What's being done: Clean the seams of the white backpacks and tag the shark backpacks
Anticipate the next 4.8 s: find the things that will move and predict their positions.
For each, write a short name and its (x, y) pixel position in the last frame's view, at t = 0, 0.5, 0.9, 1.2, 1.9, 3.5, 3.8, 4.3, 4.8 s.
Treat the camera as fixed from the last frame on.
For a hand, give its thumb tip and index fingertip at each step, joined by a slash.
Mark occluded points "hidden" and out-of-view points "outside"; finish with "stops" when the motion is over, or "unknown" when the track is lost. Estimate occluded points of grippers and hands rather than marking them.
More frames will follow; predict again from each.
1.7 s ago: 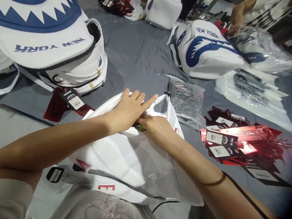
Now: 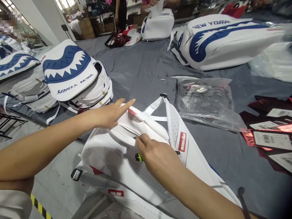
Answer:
white shark backpack: (137, 161) (134, 161) (132, 161) (131, 161) (130, 161) (137, 154) stops
green pen-shaped tool: (140, 157) (141, 138) (133, 136) (130, 135) (130, 134) hidden (162, 147) (172, 141) (167, 144)
left hand: (114, 121)/(134, 100) (116, 120)/(130, 100) (115, 120)/(129, 101) (115, 120)/(129, 101) (117, 120)/(129, 101) (138, 124)/(155, 104) (137, 123)/(152, 103) (143, 127)/(159, 105) (140, 124)/(153, 100)
right hand: (153, 149)/(141, 148) (135, 137)/(131, 131) (126, 134)/(122, 128) (123, 133)/(121, 128) (124, 132)/(121, 128) unknown

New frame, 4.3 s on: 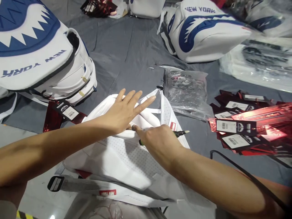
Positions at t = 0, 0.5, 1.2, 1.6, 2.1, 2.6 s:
green pen-shaped tool: (164, 136) (158, 139) (160, 137) (150, 133) (145, 134) (144, 133)
left hand: (134, 122)/(153, 98) (131, 119)/(146, 92) (130, 117)/(145, 93) stops
right hand: (156, 141)/(138, 126) (157, 139)/(138, 126) (149, 134)/(146, 130) (139, 132)/(134, 126) (135, 133)/(131, 127) (134, 132)/(130, 128)

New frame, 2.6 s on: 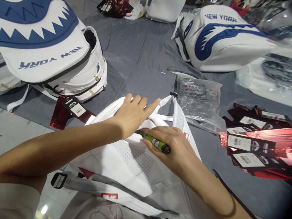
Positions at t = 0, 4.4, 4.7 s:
white shark backpack: (135, 158) (139, 167) (139, 165)
left hand: (137, 121)/(158, 100) (139, 128)/(153, 107) (139, 125)/(151, 106)
right hand: (143, 139)/(139, 133) (201, 122)/(193, 119) (202, 127)/(197, 125)

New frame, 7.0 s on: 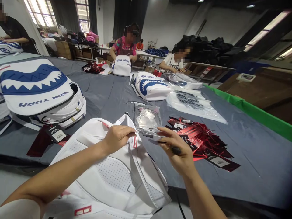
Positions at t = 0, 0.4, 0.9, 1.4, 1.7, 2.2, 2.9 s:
white shark backpack: (109, 169) (110, 169) (107, 169) (103, 179) (103, 179) (102, 172) (99, 157)
green pen-shaped tool: (173, 148) (156, 142) (150, 140) (140, 172) (130, 173) (120, 135) (108, 144)
small black tag in clear sleeve: (153, 137) (148, 133) (143, 131) (128, 157) (110, 161) (109, 131) (103, 139)
left hand: (134, 133)/(137, 134) (130, 135)/(133, 123) (120, 140)/(124, 135) (123, 156)/(128, 154) (107, 160)/(111, 158) (89, 142)/(79, 122) (91, 147)/(81, 127)
right hand: (158, 140)/(156, 141) (155, 139)/(152, 140) (151, 137)/(147, 137) (131, 156)/(127, 155) (124, 158)/(113, 159) (121, 134)/(112, 132) (108, 140)/(102, 141)

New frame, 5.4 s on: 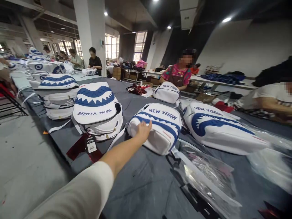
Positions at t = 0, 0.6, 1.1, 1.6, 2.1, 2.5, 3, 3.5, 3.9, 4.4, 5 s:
white shark backpack: (155, 127) (153, 115) stops
white shark backpack: (97, 105) (95, 105) (100, 140) (102, 169) (103, 187) (114, 216) (119, 218) (110, 214) (108, 214) (108, 201) (111, 208)
green pen-shaped tool: hidden hidden hidden outside (142, 198) (121, 213) outside outside outside (142, 207) (145, 195)
left hand: (148, 131)/(153, 126) (122, 117)/(119, 114) unknown

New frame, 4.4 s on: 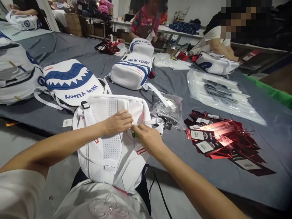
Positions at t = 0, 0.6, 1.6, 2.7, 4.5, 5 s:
white shark backpack: (112, 140) (119, 141) (112, 139) (113, 133) hidden hidden
green pen-shaped tool: (136, 134) (136, 129) (157, 116) (153, 144) (142, 138) (138, 131)
left hand: (129, 129)/(129, 127) (126, 124)/(128, 115) (126, 125)/(129, 112) (135, 134)/(132, 135) unknown
right hand: (139, 131)/(134, 130) (138, 130)/(135, 129) (152, 109)/(148, 111) (142, 139)/(143, 138) (131, 134)/(135, 144) (128, 131)/(136, 135)

